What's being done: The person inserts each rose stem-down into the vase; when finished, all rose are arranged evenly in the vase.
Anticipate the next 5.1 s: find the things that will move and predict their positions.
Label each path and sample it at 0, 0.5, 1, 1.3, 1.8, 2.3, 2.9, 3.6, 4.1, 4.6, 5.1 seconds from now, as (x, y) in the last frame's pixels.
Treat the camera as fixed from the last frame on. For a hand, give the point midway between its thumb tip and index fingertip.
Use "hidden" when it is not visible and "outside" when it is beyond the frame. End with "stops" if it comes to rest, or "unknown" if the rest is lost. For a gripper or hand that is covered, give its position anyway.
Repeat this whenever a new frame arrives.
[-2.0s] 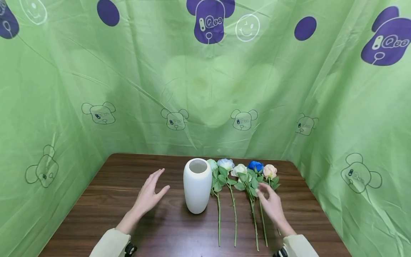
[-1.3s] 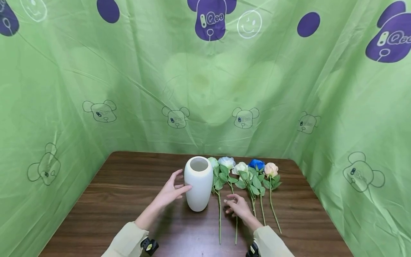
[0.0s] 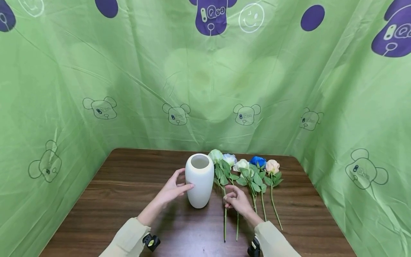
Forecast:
pale green rose: (216, 156) (228, 140) (254, 119) (269, 109) (280, 89) (220, 82) (175, 106) (183, 131) stops
right hand: (225, 193) (234, 185) (244, 172) (249, 157) (243, 137) (213, 148) (202, 162) (222, 162) (236, 186) (237, 198) (237, 199)

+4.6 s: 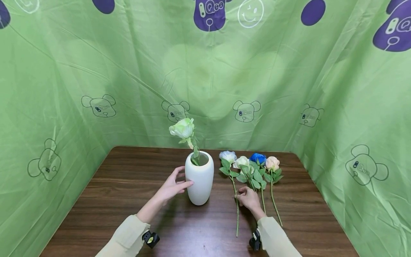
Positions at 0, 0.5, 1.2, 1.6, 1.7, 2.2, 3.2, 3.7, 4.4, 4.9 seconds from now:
pale blue rose: (228, 156) (228, 157) (228, 157) (230, 156) (229, 156) (225, 157) (234, 137) (263, 114) (302, 88) (242, 79)
right hand: (237, 195) (237, 196) (238, 197) (237, 196) (238, 196) (239, 193) (235, 182) (243, 161) (249, 131) (217, 141)

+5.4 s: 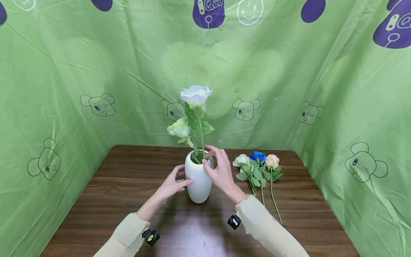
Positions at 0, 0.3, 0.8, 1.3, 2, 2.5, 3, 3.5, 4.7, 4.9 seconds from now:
pale blue rose: (196, 96) (202, 101) (202, 127) stops
cream white rose: (241, 161) (241, 161) (241, 161) (241, 161) (241, 161) (241, 160) (235, 159) (235, 150) (269, 102) (279, 101)
right hand: (204, 153) (204, 156) (209, 158) (232, 169) (254, 187) (253, 192) (250, 188) (245, 182) (246, 140) (248, 134)

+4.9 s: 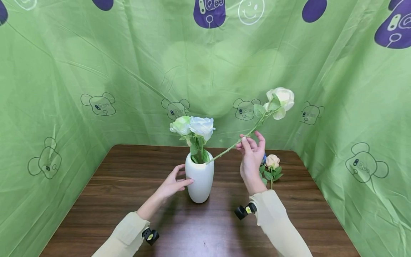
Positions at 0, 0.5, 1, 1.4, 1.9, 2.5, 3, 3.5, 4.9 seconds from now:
cream white rose: (280, 101) (258, 79) (188, 98) (175, 117) (176, 130) (178, 141) stops
deep blue rose: (265, 158) (265, 158) (265, 158) (265, 158) (265, 158) (265, 158) (265, 158) (265, 158) (259, 131)
right hand: (248, 134) (226, 137) (201, 153) (200, 161) (201, 166) (210, 158) (234, 162) (260, 178) (252, 175)

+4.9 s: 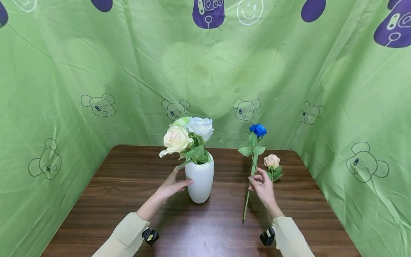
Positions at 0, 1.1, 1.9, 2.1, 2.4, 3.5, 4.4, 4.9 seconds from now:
deep blue rose: (258, 131) (269, 100) (298, 80) (260, 75) (194, 95) (198, 108) (191, 120) (192, 131)
right hand: (252, 175) (247, 153) (239, 131) (223, 136) (205, 153) (199, 130) (194, 137) (195, 148)

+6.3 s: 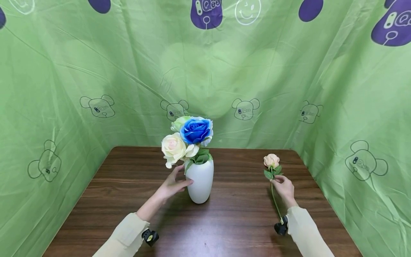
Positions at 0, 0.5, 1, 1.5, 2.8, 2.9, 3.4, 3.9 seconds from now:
peach rose: (272, 161) (268, 161) (271, 161) (268, 147) (280, 103) (281, 101) (243, 94) (219, 105)
right hand: (273, 180) (271, 190) (268, 186) (261, 178) (248, 139) (246, 136) (220, 140) (208, 149)

